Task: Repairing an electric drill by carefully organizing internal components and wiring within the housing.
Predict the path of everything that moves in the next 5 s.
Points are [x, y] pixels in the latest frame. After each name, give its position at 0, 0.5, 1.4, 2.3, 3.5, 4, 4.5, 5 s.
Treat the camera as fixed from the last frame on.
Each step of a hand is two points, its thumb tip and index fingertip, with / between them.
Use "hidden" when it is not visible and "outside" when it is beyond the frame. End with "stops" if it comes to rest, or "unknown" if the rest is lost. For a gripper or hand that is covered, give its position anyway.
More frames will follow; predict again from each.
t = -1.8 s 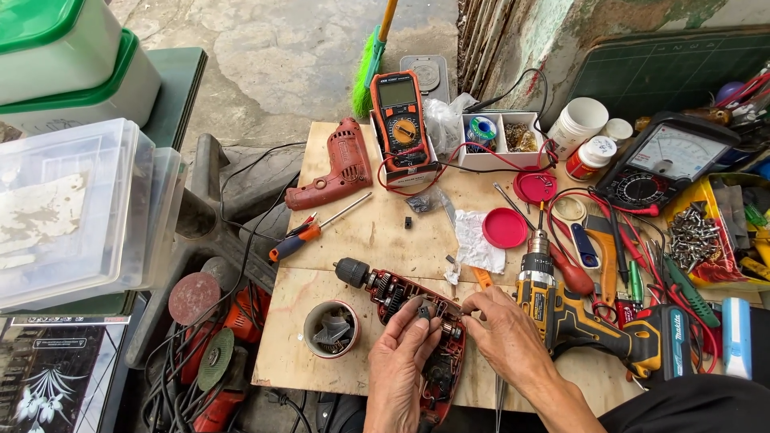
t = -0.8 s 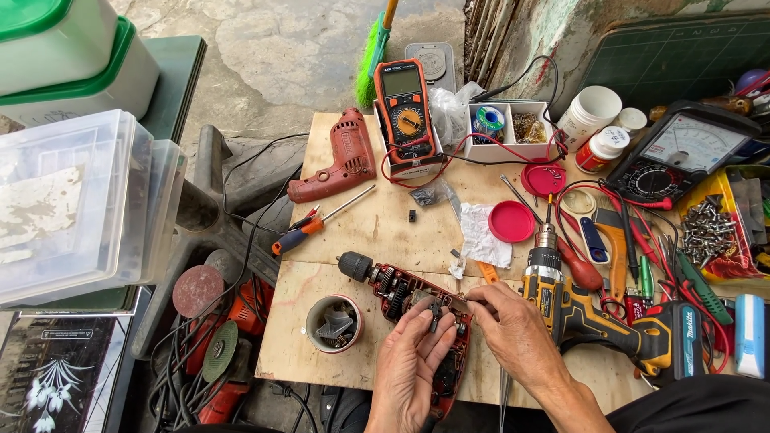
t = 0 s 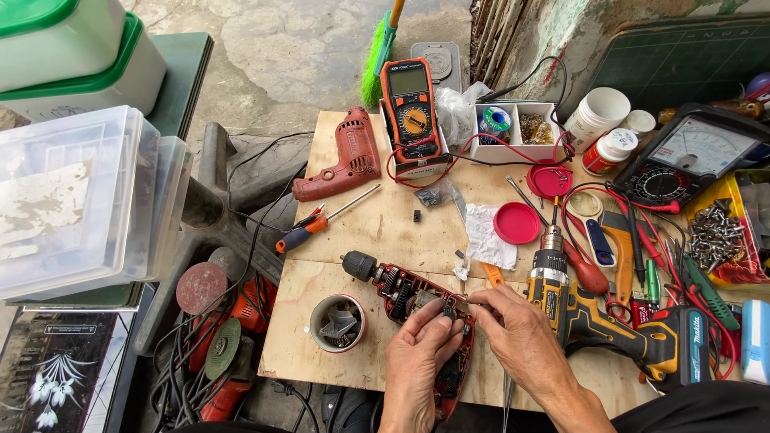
small black carbon brush holder: [449, 312] [456, 311] [461, 312] [466, 315] [459, 312] stops
left hand: [448, 318]/[442, 301] [454, 319]/[449, 301] [457, 319]/[457, 298] [463, 321]/[462, 303] [458, 319]/[455, 304] stops

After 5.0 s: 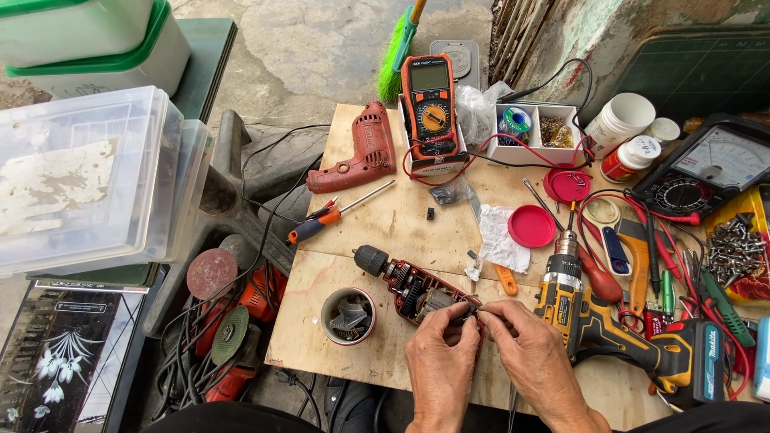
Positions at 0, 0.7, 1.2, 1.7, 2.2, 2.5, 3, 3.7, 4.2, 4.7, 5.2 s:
left hand: [472, 320]/[469, 306] [471, 322]/[471, 301] [469, 322]/[470, 312] [473, 323]/[472, 310] [475, 323]/[473, 315] [478, 323]/[477, 320] [479, 325]/[475, 323] [477, 325]/[475, 322] [476, 323]/[467, 315] [479, 325]/[474, 308] [480, 328]/[473, 309]
right hand: [484, 320]/[482, 314] [488, 313]/[487, 317] [488, 312]/[490, 317] [490, 312]/[489, 319] [489, 311]/[493, 320] [490, 313]/[491, 320] [490, 312]/[492, 320] [489, 315]/[491, 321] [489, 317]/[488, 321] [491, 323]/[481, 312] [490, 322]/[480, 294]

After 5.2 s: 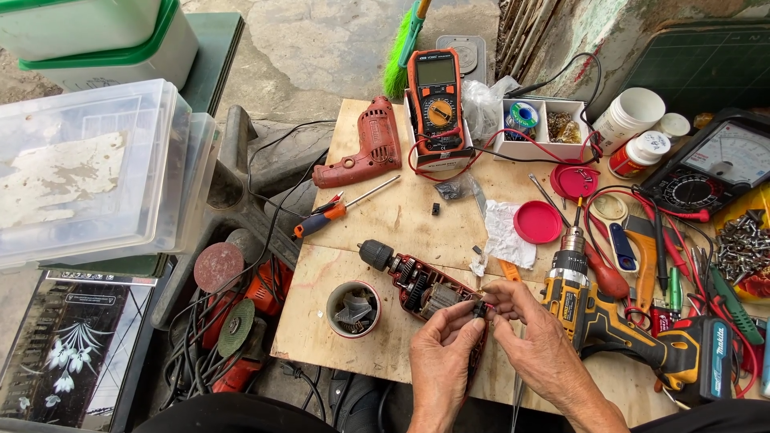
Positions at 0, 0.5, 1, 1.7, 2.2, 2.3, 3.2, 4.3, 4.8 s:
small black carbon brush holder: [479, 310] [478, 308] [478, 307] [478, 308] [477, 309] [478, 309] [462, 315] [473, 309] [475, 307]
left hand: [483, 322]/[476, 303] [476, 314]/[478, 303] [478, 315]/[476, 303] [482, 315]/[479, 305] [479, 318]/[476, 312] [478, 318]/[475, 312] [452, 328]/[451, 312] [467, 345]/[467, 316] [466, 344]/[466, 319]
right hand: [493, 316]/[484, 288] [488, 315]/[477, 301] [485, 310]/[476, 303] [485, 311]/[474, 306] [478, 316]/[474, 304] [476, 316]/[475, 304] [473, 316]/[469, 300] [474, 317]/[468, 297] [475, 320]/[479, 295]

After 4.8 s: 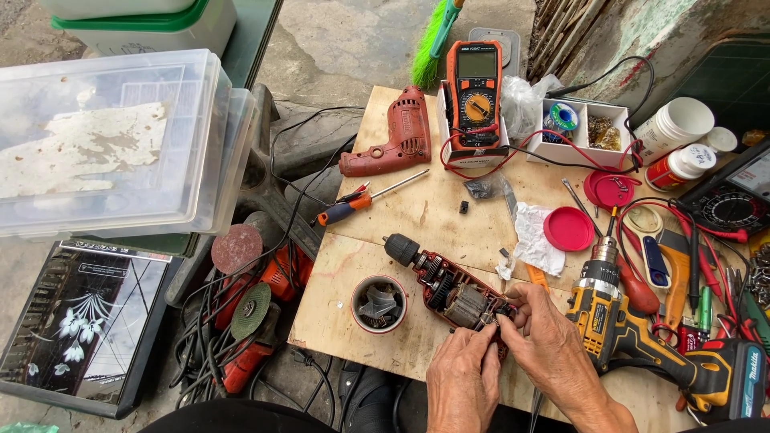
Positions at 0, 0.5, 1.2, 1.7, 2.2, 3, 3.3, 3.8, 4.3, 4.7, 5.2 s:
small black carbon brush holder: [503, 312] [505, 312] [509, 306] [515, 300] [514, 302] [502, 310] hidden hidden hidden hidden hidden
right hand: [502, 324]/[508, 299] [503, 322]/[503, 306] [509, 315]/[506, 302] [511, 310]/[509, 295] [509, 313]/[506, 291] [503, 321]/[498, 307] [504, 318]/[502, 313] stops

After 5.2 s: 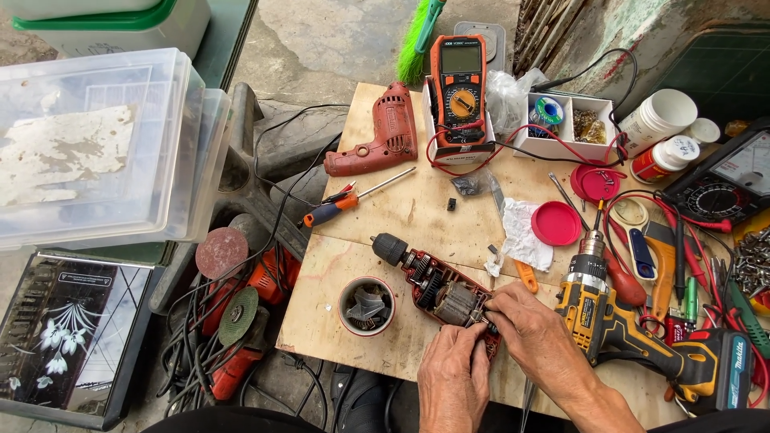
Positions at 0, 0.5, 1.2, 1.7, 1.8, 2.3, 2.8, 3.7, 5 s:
left hand: [480, 343]/[485, 323] [480, 345]/[484, 324] [481, 346]/[484, 324] [481, 344]/[482, 322] [480, 339]/[484, 322] [495, 348]/[487, 312] [491, 343]/[484, 310] [494, 352]/[484, 312] [482, 374]/[486, 354]
right hand: [491, 316]/[490, 314] [492, 316]/[490, 317] [492, 315]/[489, 313] [493, 315]/[488, 311] [494, 316]/[486, 309] [498, 314]/[488, 305] [508, 325]/[489, 306] [505, 307]/[496, 303] [491, 319]/[493, 305]

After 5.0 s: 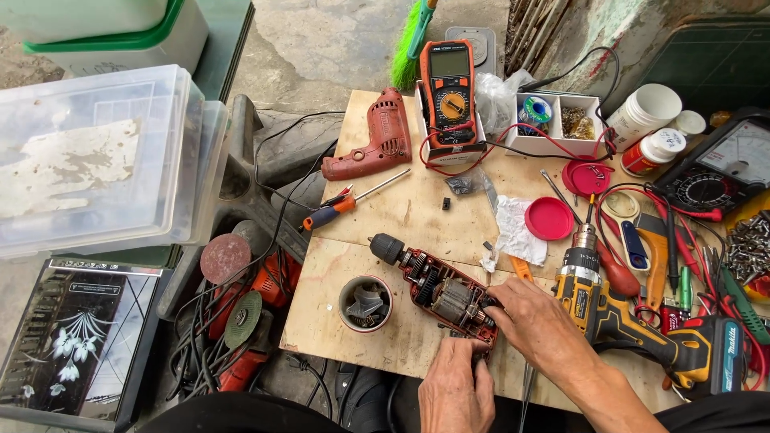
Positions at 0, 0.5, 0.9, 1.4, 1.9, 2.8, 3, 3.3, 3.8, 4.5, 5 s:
left hand: [480, 366]/[484, 347] [481, 361]/[481, 349] [481, 358]/[480, 348] [483, 333]/[475, 306] [498, 321]/[489, 297] [489, 314]/[494, 297] [487, 315]/[495, 298] [490, 316]/[494, 301] [492, 316]/[492, 299] [497, 322]/[492, 296] [495, 322]/[492, 298]
right hand: [488, 313]/[489, 300] [489, 315]/[496, 303] [489, 314]/[497, 305] [499, 317]/[501, 311] [505, 313]/[500, 311] [519, 309]/[501, 306] [516, 312]/[500, 309] [513, 309]/[499, 310] [512, 307]/[500, 314] [513, 309]/[498, 307] [516, 308]/[498, 308]

